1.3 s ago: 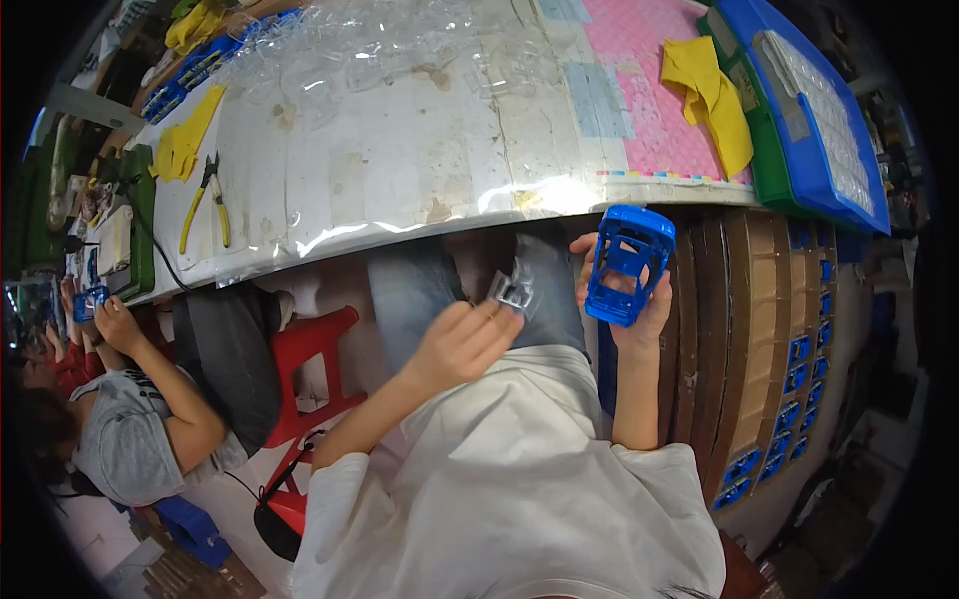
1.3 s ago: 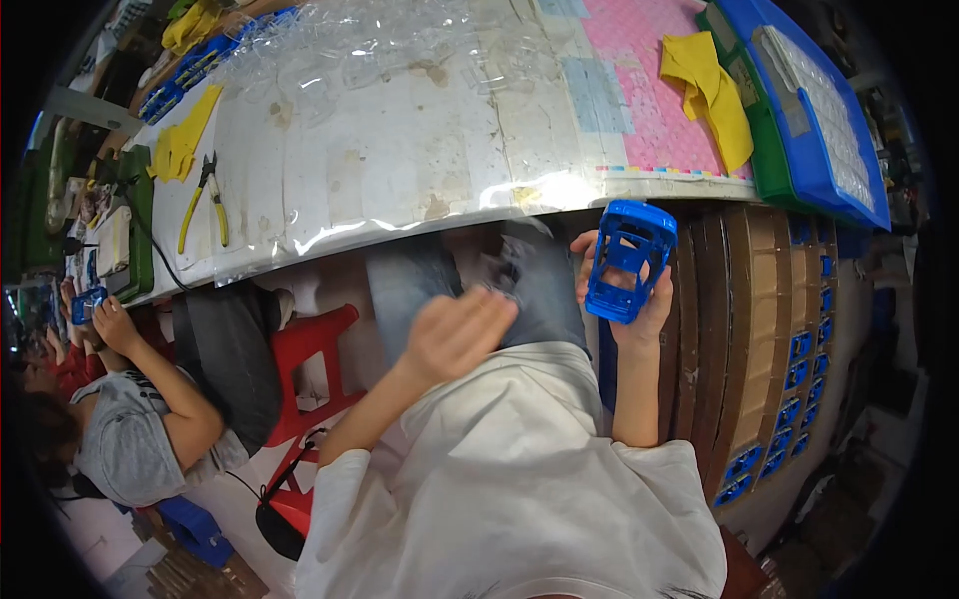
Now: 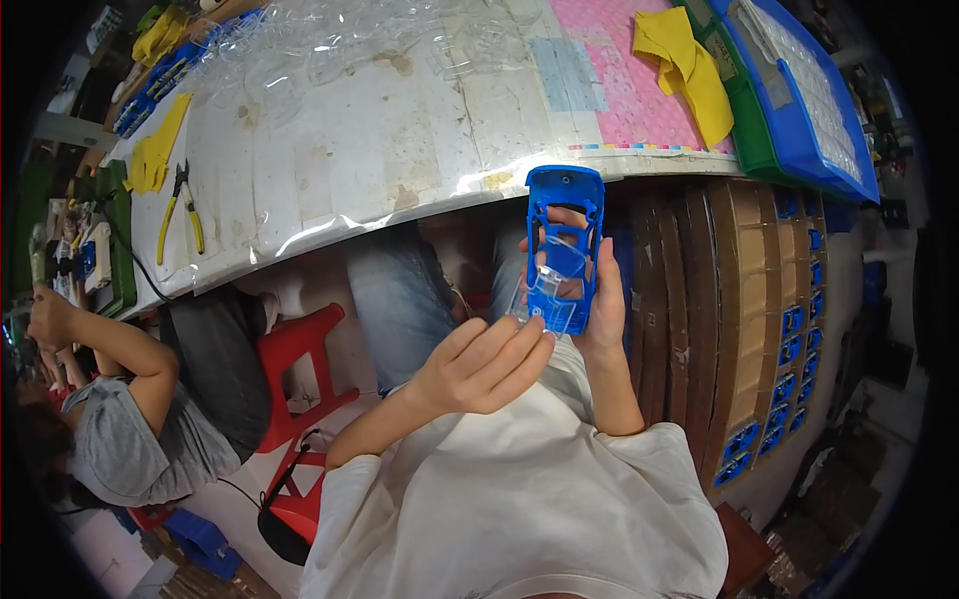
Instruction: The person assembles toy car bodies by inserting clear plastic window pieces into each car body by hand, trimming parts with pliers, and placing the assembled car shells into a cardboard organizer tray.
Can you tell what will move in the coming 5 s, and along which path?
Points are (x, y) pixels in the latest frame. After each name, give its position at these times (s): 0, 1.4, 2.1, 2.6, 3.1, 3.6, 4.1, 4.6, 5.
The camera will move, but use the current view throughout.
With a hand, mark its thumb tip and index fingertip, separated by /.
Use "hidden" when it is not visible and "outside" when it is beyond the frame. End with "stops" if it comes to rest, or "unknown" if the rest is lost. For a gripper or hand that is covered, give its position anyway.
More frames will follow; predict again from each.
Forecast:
blue toy car body: (562, 249) (518, 271) (518, 266) (517, 265) (513, 258) (496, 249) stops
clear plastic window piece: (551, 285) (524, 276) (521, 277) (516, 279) (513, 270) (502, 256) stops
left hand: (529, 341)/(545, 337) (501, 255)/(474, 222) (504, 249)/(485, 228) (503, 252)/(494, 227) (502, 238)/(491, 212) (487, 233)/(472, 207) (503, 268)/(483, 243) (501, 273)/(481, 245) (499, 278)/(478, 244)
right hand: (614, 233)/(550, 211) (574, 255)/(517, 226) (526, 252)/(520, 247) (525, 250)/(517, 243) (523, 244)/(515, 234) (512, 272)/(501, 239) (507, 269)/(497, 238) (507, 275)/(495, 245) (505, 277)/(496, 233)

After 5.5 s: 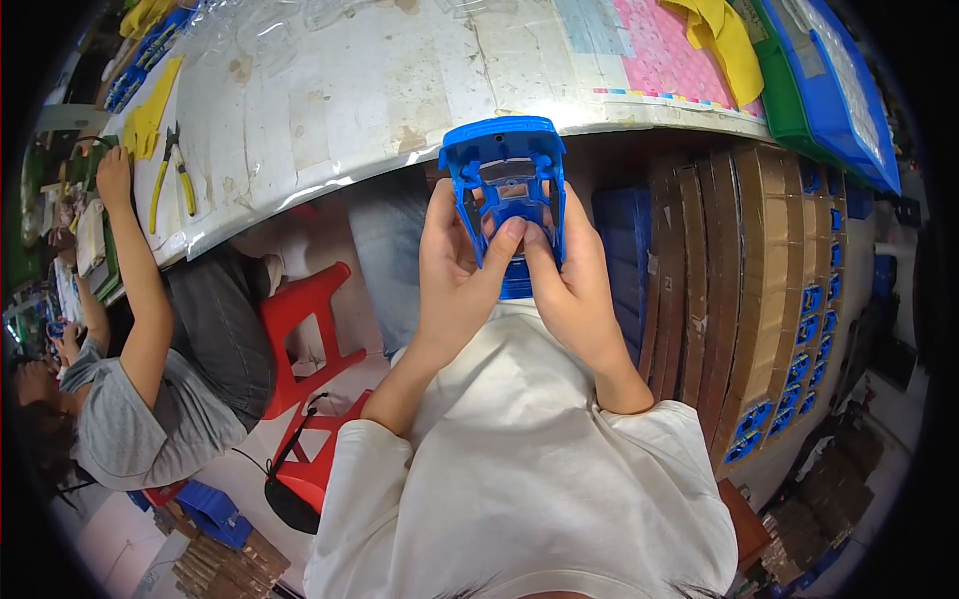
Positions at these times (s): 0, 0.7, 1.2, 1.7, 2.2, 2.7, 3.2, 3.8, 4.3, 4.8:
blue toy car body: (506, 201) (505, 196) (495, 203) (501, 173) (478, 184) (386, 176) (191, 120) stops
clear plastic window piece: (512, 204) (508, 204) (499, 203) (507, 176) (481, 197) hidden hidden hidden hidden hidden
blue toy car body: hidden hidden hidden hidden hidden hidden hidden hidden (755, 414) (777, 305)
left hand: (523, 226)/(493, 185) (516, 232)/(490, 189) (507, 217)/(483, 181) (531, 244)/(473, 173) (423, 205)/(487, 152) (355, 224)/(368, 181) (255, 60)/(230, 49) (323, 70)/(300, 50) (307, 75)/(298, 59) (312, 102)/(310, 86)
right hand: (524, 228)/(515, 174) (517, 231)/(512, 170) (512, 227)/(500, 190) (507, 227)/(517, 168) (578, 276)/(573, 193) (707, 199)/(677, 97) (673, 187)/(662, 145) (782, 366)/(785, 373) (751, 407)/(763, 414) (794, 323)/(793, 297)

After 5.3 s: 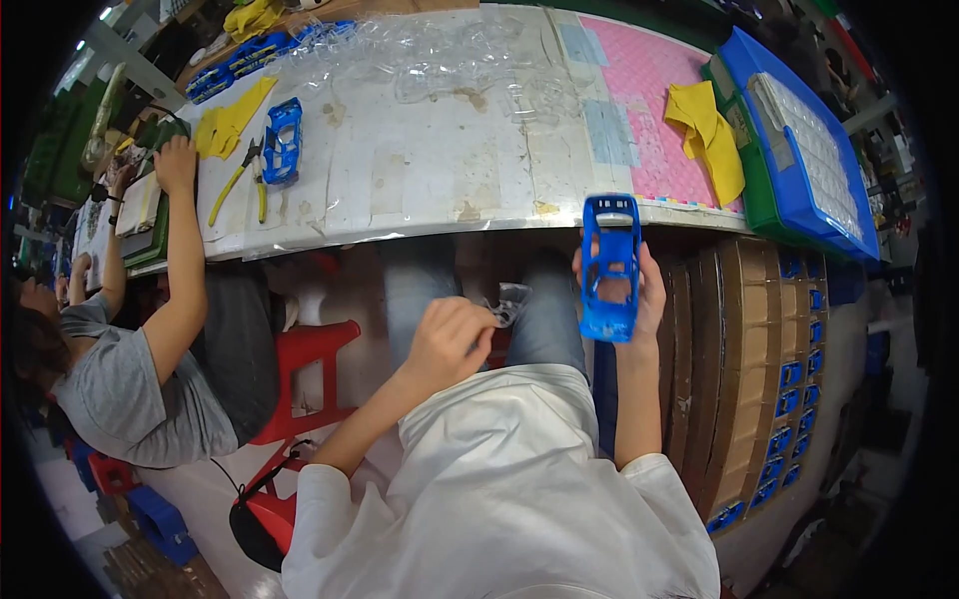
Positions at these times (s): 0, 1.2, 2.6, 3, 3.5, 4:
blue toy car body: (610, 268) (532, 227) (534, 226) (533, 241) (536, 261) (537, 264)
clear plastic window piece: (509, 304) (541, 253) (541, 240) (538, 254) (540, 267) (540, 269)
left hand: (483, 330)/(490, 322) (531, 292)/(540, 279) (545, 274)/(543, 257) (521, 226)/(503, 209) (532, 234)/(519, 238) (534, 248)/(519, 232)
right hand: (646, 242)/(593, 229) (512, 266)/(562, 227) (522, 266)/(566, 227) (500, 289)/(570, 244) (545, 258)/(540, 247) (549, 253)/(547, 255)

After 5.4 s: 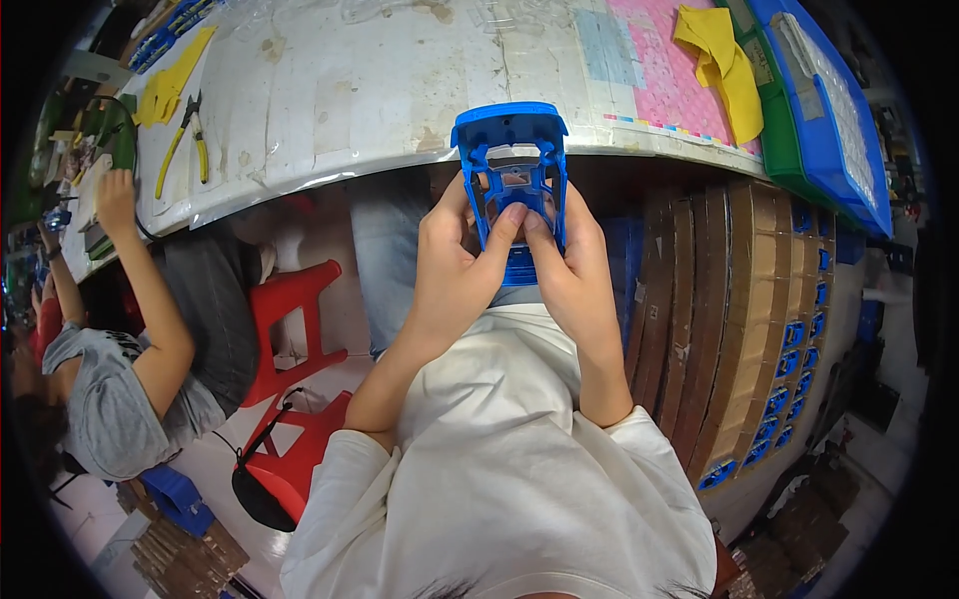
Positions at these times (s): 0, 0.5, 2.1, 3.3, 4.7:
blue toy car body: (512, 189) (483, 176) hidden hidden hidden
clear plastic window piece: (515, 192) (489, 182) hidden hidden hidden
blue toy car body: hidden hidden (759, 469) (527, 125) (508, 162)
clear plastic window piece: hidden hidden (464, 71) (533, 149) (518, 175)
left hand: (520, 211)/(514, 179) (529, 221)/(457, 141) (442, 99)/(449, 88) (510, 202)/(519, 189) (510, 146)/(500, 129)
right hand: (527, 209)/(525, 203) (496, 223)/(513, 182) (755, 459)/(766, 477) (502, 177)/(579, 126) (473, 223)/(565, 174)

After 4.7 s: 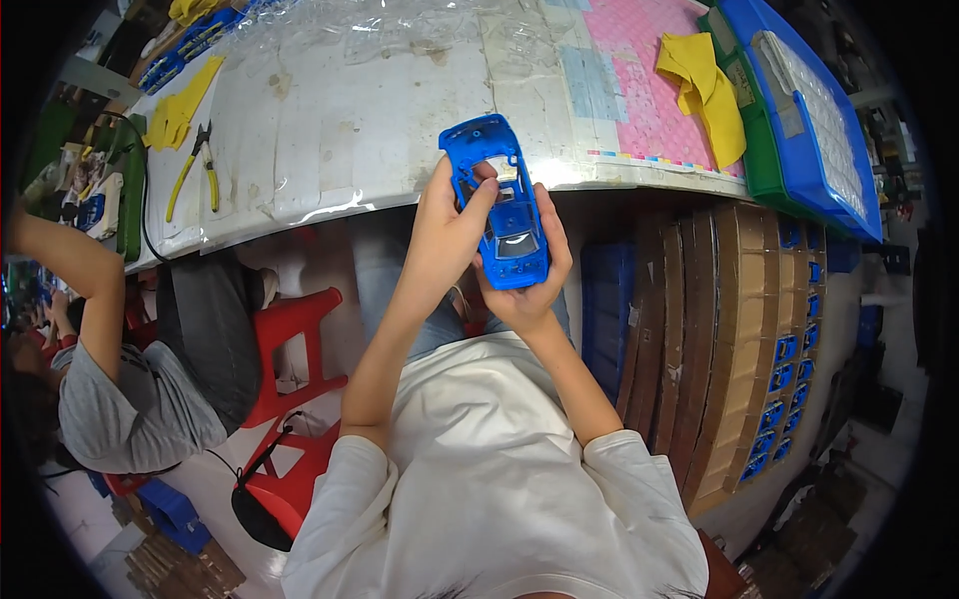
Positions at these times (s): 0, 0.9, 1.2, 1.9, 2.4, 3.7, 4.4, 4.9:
blue toy car body: (498, 201) (520, 234) (520, 234) (522, 233) (519, 233) (494, 208) (470, 152) (448, 133)
clear plastic window piece: (506, 213) (523, 240) (524, 241) (524, 241) (524, 241) (500, 214) (470, 160) (442, 137)
left hand: (499, 185)/(490, 169) (511, 218)/(512, 197) (514, 217)/(512, 196) (515, 215)/(512, 196) (516, 214)/(508, 194) (506, 225)/(495, 191) (286, 146)/(255, 142) (198, 179)/(194, 185)
right hand: (466, 258)/(549, 212) (537, 222)/(534, 218) (539, 224)/(535, 220) (538, 221)/(535, 212) (536, 223)/(531, 205) (514, 233)/(503, 234) (480, 171)/(459, 196) (451, 164)/(411, 176)

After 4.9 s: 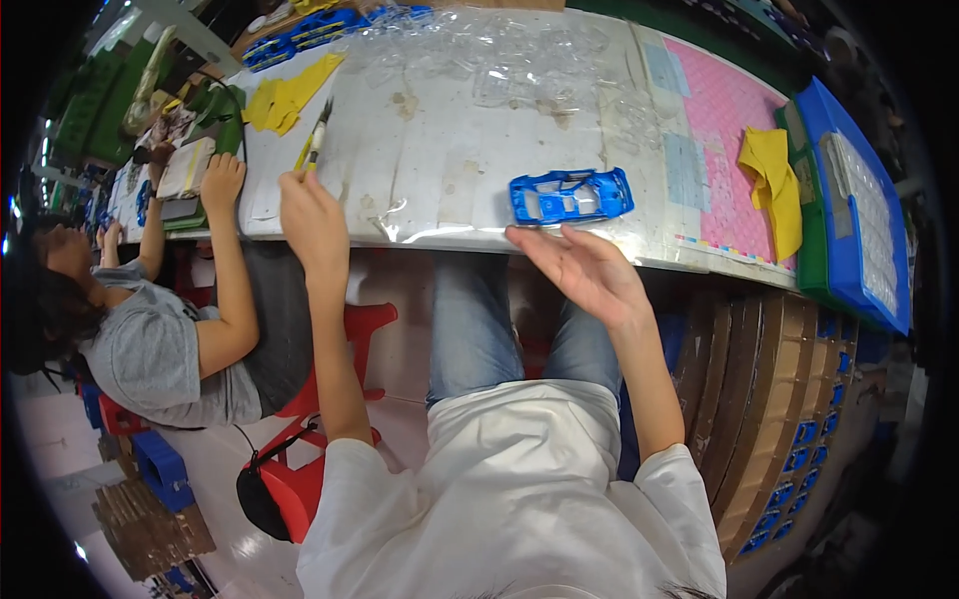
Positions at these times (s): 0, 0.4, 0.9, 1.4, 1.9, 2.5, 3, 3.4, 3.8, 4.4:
blue toy car body: (569, 198) (569, 198) (569, 198) (576, 205) (574, 205) (578, 204) (573, 203) (573, 202) (575, 196) (618, 210)
clear plastic window piece: (560, 199) (560, 199) (560, 199) (569, 207) (568, 208) (572, 207) (567, 206) (567, 205) (568, 199) (613, 212)
yellow-handled pliers: (315, 145) (618, 265) (693, 293) (658, 235) (638, 208) (631, 207) (624, 200) (630, 201) (653, 242) (401, 189)
left hand: (311, 173)/(305, 177) (560, 341)/(554, 328) (552, 240)/(550, 202) (560, 246)/(548, 226) (562, 248)/(553, 225) (565, 244)/(556, 222) (563, 244)/(553, 222) (564, 244)/(554, 223) (570, 250)/(566, 201) (431, 246)/(397, 198)
right hand: (566, 227)/(524, 227) (608, 329)/(613, 217) (713, 276)/(677, 257) (638, 207)/(624, 207) (614, 189)/(604, 196) (602, 182)/(594, 198) (606, 184)/(599, 196) (609, 180)/(602, 194) (631, 214)/(618, 222) (574, 315)/(619, 238)

